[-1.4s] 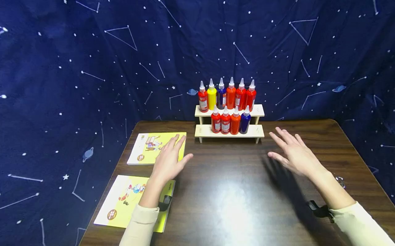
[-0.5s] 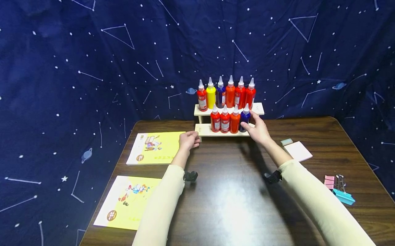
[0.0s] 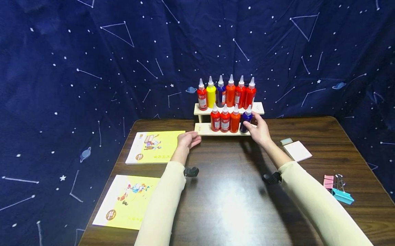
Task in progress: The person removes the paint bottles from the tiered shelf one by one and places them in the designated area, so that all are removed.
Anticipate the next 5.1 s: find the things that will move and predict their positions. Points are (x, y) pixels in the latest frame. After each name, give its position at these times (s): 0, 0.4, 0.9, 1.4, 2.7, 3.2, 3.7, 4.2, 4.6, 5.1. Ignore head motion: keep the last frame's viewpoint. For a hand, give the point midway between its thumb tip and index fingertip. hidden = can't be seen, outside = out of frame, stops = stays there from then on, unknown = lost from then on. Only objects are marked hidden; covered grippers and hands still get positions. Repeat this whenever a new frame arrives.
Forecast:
blue paint bottle: (246, 120) (265, 130) (273, 142) stops
orange paint bottle: (235, 120) (235, 120) (235, 120) (235, 120) (235, 120) (239, 125) (256, 154) (282, 156) (280, 153) (280, 152)
right hand: (239, 117) (256, 127) (265, 140) (263, 140) (226, 116) (230, 123) (249, 151) (274, 153) (272, 150) (274, 147)

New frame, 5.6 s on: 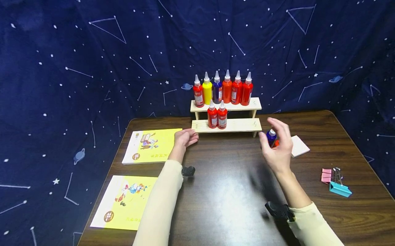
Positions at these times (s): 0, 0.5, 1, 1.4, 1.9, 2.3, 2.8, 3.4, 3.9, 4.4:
red paint bottle: (222, 116) (222, 116) (223, 116) (228, 125) (263, 158) (291, 165) (288, 160) (284, 159) stops
right hand: (254, 126) (218, 115) (214, 115) (220, 123) (254, 157) (283, 162) (278, 157) (281, 148) (219, 131) (206, 113)

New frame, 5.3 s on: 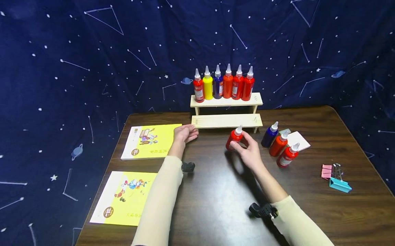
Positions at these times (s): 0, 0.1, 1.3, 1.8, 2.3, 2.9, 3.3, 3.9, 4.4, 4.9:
red paint bottle: (235, 139) (245, 153) (299, 167) (295, 165) stops
red paint bottle: (248, 85) (248, 85) (248, 85) (248, 85) (248, 85) (248, 85) (250, 87) (249, 109) (256, 138) (259, 138)
right hand: (226, 137) (236, 150) (291, 163) (300, 144) (246, 94) (242, 82) (241, 87) (240, 110) (247, 137) (250, 138)

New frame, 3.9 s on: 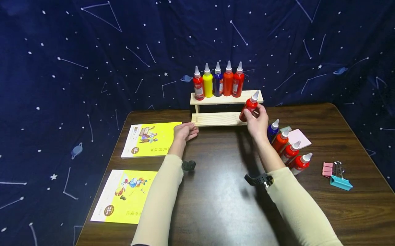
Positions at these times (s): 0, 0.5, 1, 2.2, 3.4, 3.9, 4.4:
red paint bottle: (249, 107) (257, 136) stops
red paint bottle: (238, 81) (238, 81) (238, 81) (238, 81) (236, 88) (240, 133) (265, 151)
right hand: (240, 108) (248, 135) (251, 136) (234, 84) (226, 85) (233, 130) (257, 147)

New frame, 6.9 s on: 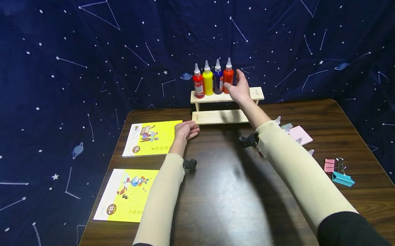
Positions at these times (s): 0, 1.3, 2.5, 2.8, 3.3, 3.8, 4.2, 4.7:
orange paint bottle: (228, 77) (222, 101) (276, 155) stops
right hand: (223, 77) (215, 96) (268, 152) (270, 150) (274, 145) (248, 122) (217, 97) (214, 77)

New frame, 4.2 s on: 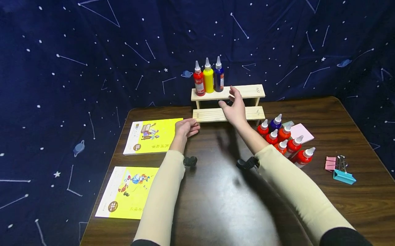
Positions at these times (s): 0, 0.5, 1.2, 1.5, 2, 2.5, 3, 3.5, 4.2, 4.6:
blue paint bottle: (218, 76) (218, 76) (218, 78) (219, 79) (225, 104) (255, 155) (287, 166) (287, 163) stops
right hand: (218, 95) (215, 75) (211, 76) (210, 77) (218, 101) (249, 153) (279, 162) (279, 159) (301, 156) (248, 120)

